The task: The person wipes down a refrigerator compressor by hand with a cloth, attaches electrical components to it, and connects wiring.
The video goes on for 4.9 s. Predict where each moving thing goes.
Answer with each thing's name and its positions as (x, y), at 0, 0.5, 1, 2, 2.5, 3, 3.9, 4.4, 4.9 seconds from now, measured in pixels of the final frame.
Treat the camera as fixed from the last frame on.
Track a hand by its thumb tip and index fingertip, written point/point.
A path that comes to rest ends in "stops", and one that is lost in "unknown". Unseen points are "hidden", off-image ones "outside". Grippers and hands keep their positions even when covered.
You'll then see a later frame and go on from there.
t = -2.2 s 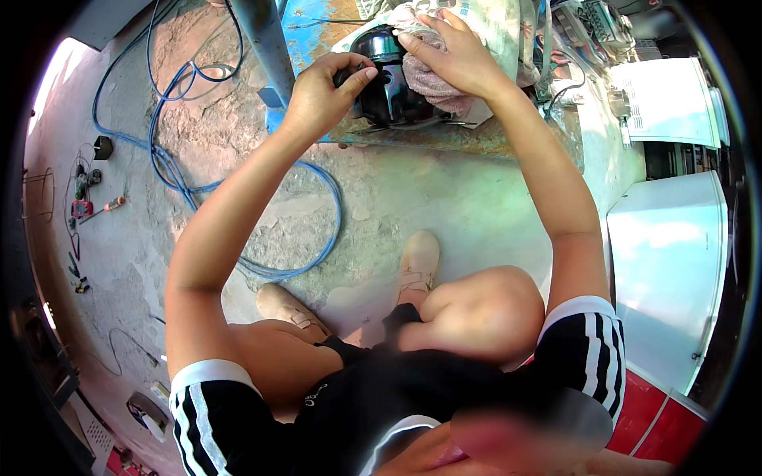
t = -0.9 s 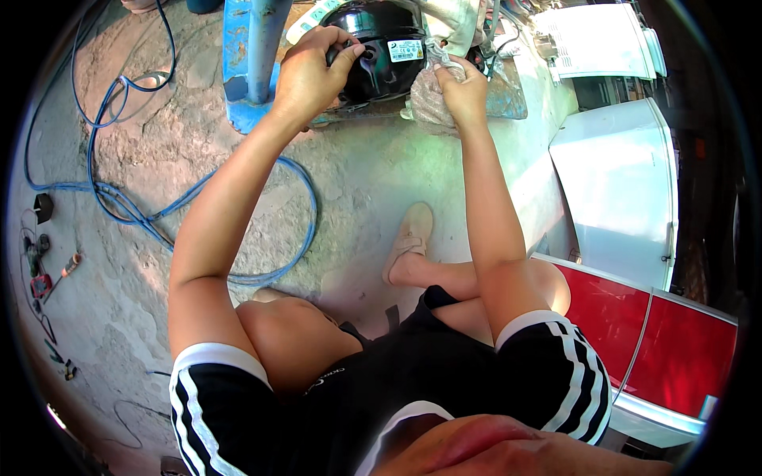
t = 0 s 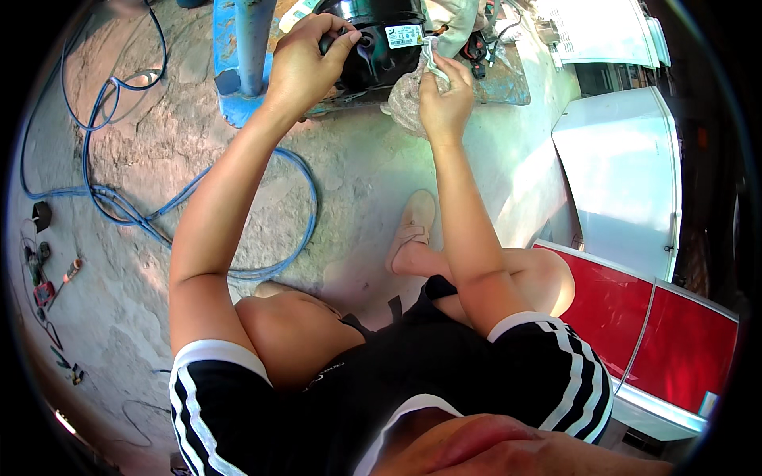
pink striped cloth: (408, 100) (407, 103) (292, 188) (326, 216) (448, 162) (498, 168) (426, 108) (433, 90) (423, 98)
bunch of black rubber grommets: (327, 43) (328, 39) (329, 38) (311, 38) (367, 188) (392, 189) hidden hidden hidden
left hand: (354, 36)/(344, 31) (357, 34)/(347, 30) (353, 31)/(341, 29) (346, 33)/(334, 22) (400, 178)/(393, 189) (436, 176)/(409, 197) (442, 127)/(440, 115) (422, 101)/(423, 105) (421, 104)/(419, 102)
right hand: (418, 76)/(420, 54) (423, 77)/(429, 58) (309, 149)/(314, 135) (323, 187)/(307, 177) (462, 116)/(433, 101) (575, 117)/(560, 112) (430, 73)/(418, 74) (437, 51)/(437, 71) (439, 95)/(422, 92)

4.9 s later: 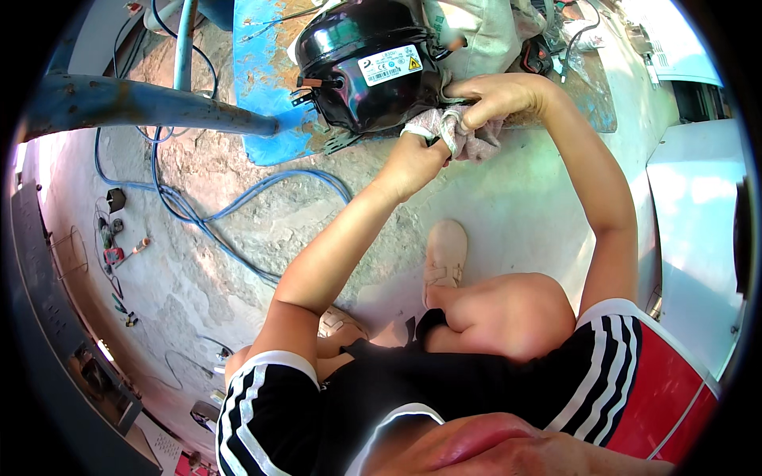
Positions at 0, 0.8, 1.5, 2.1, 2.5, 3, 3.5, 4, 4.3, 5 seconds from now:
pink striped cloth: (458, 131) (458, 130) (459, 122) (498, 119) (478, 220) (423, 185) (404, 255) (598, 245) (623, 230) (546, 261)
bunch of black rubber grommets: hidden hidden hidden hidden hidden hidden hidden (338, 221) (319, 186) (329, 100)
left hand: (456, 139)/(459, 134) (449, 137)/(454, 141) (451, 131)/(456, 134) (478, 157)/(481, 151) (401, 245)/(411, 226) (400, 281)/(424, 245) (355, 263)/(372, 236) (362, 238)/(359, 225) (330, 161)/(334, 161) (334, 109)/(318, 84)
right hand: (471, 129)/(459, 123) (469, 137)/(463, 112) (477, 134)/(471, 109) (538, 111)/(514, 80) (597, 204)/(570, 192) (532, 166)/(457, 58) (540, 356)/(498, 208) unknown

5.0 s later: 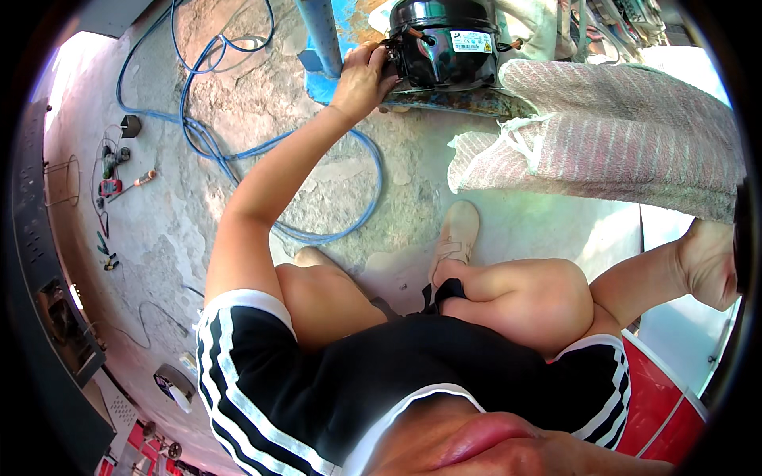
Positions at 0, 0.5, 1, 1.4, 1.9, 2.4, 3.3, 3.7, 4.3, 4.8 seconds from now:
pink striped cloth: (601, 137) (620, 143) (602, 141) (615, 148) (127, 116) (324, 156) (418, 144) (416, 151) (417, 159) (418, 158)
bunch of black rubber grommets: (388, 65) (387, 64) (372, 59) stops
left hand: (390, 74)/(383, 49) (390, 80)/(380, 44) (377, 84)/(369, 53) (576, 210)/(579, 86) unknown
right hand: (624, 288)/(657, 195) (658, 272)/(690, 178) (608, 261)/(631, 172) (669, 203)/(666, 80) (353, 244)/(291, 169) (410, 224)/(399, 228) (437, 201)/(426, 204) (436, 209)/(423, 211) (428, 212)/(418, 214) (429, 210)/(419, 214)

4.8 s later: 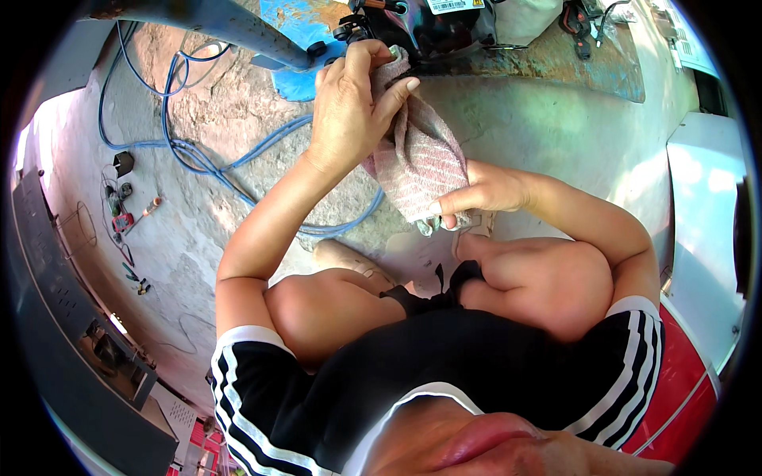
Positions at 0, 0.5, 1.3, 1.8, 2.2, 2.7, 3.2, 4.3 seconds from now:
left hand: (415, 79)/(391, 54) (411, 83)/(400, 59) (399, 84)/(391, 62) (389, 91)/(382, 66) (394, 92)/(389, 61) (399, 86)/(386, 62) (395, 77)/(381, 67) (364, 86)/(378, 59)
right hand: (438, 209)/(428, 213) (440, 209)/(429, 211) (437, 207)/(429, 211) (440, 205)/(426, 202) (441, 201)/(432, 199) (437, 196)/(426, 195) (438, 200)/(426, 198) (432, 206)/(427, 210)

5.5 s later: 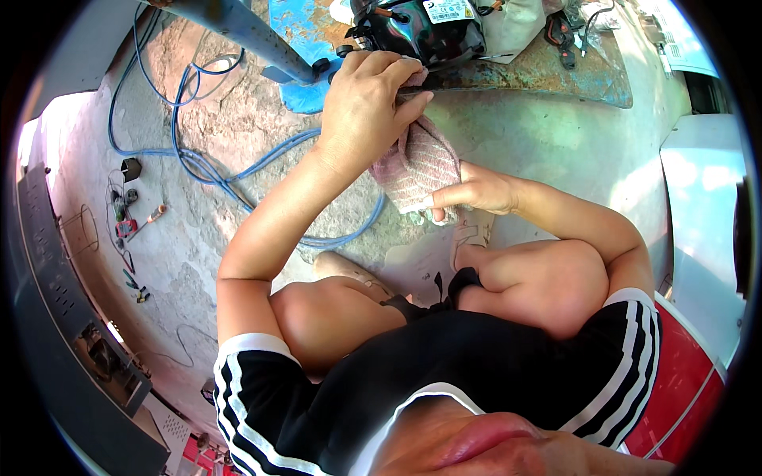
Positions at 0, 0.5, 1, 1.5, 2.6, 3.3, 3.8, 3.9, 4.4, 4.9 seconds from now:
pink striped cloth: (419, 164) (413, 160) (415, 162) (409, 146) (455, 167) (456, 142) (449, 185) (410, 175) (407, 139) (414, 141)
left hand: (420, 88)/(414, 60) (399, 90)/(398, 76) (395, 92)/(383, 81) (361, 42)/(350, 33) (475, 85)/(486, 63) (454, 101)/(479, 81) (414, 143)/(422, 133) (361, 90)/(356, 83) (377, 51)/(368, 52) (374, 60)/(367, 59)
right hand: (431, 202)/(428, 206) (427, 197)/(421, 201) (428, 196)/(423, 199) (479, 221)/(463, 216) (482, 216)/(479, 219) (495, 185)/(487, 185) (511, 204)/(477, 180) (495, 205)/(462, 179) (452, 190)/(431, 168) (449, 181)/(428, 161)

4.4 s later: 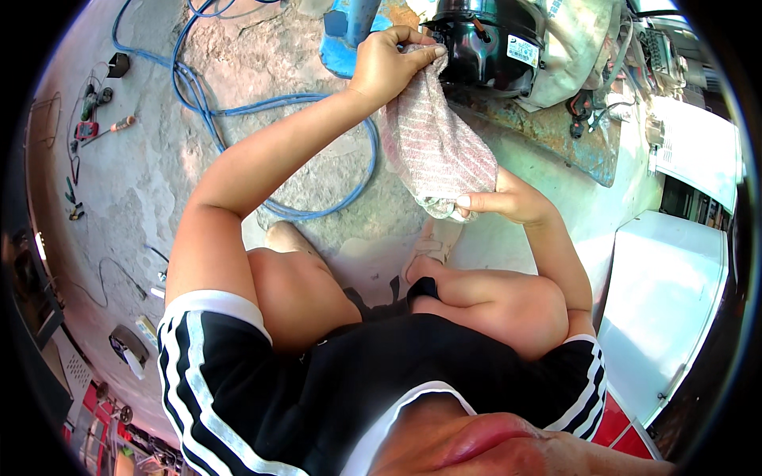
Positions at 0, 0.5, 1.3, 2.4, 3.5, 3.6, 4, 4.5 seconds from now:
pink striped cloth: (435, 140) (436, 144) (506, 176) (606, 146) (608, 168) stops
black rubber grommet: (383, 56) (383, 56) (383, 56) (380, 53) (529, 109) stops
left hand: (438, 51)/(424, 48) (424, 58)/(414, 54) (493, 218)/(510, 179) (369, 66)/(390, 51) (525, 114)/(534, 103) (519, 112)/(529, 102) (510, 109)/(523, 102) (512, 106)/(527, 101)
right hand: (462, 201)/(445, 175) (461, 192)/(443, 168) (522, 159)/(478, 147) (599, 143)/(597, 132) (515, 115)/(527, 108) (515, 115)/(527, 107) (517, 112)/(528, 107) (522, 106)/(523, 105)

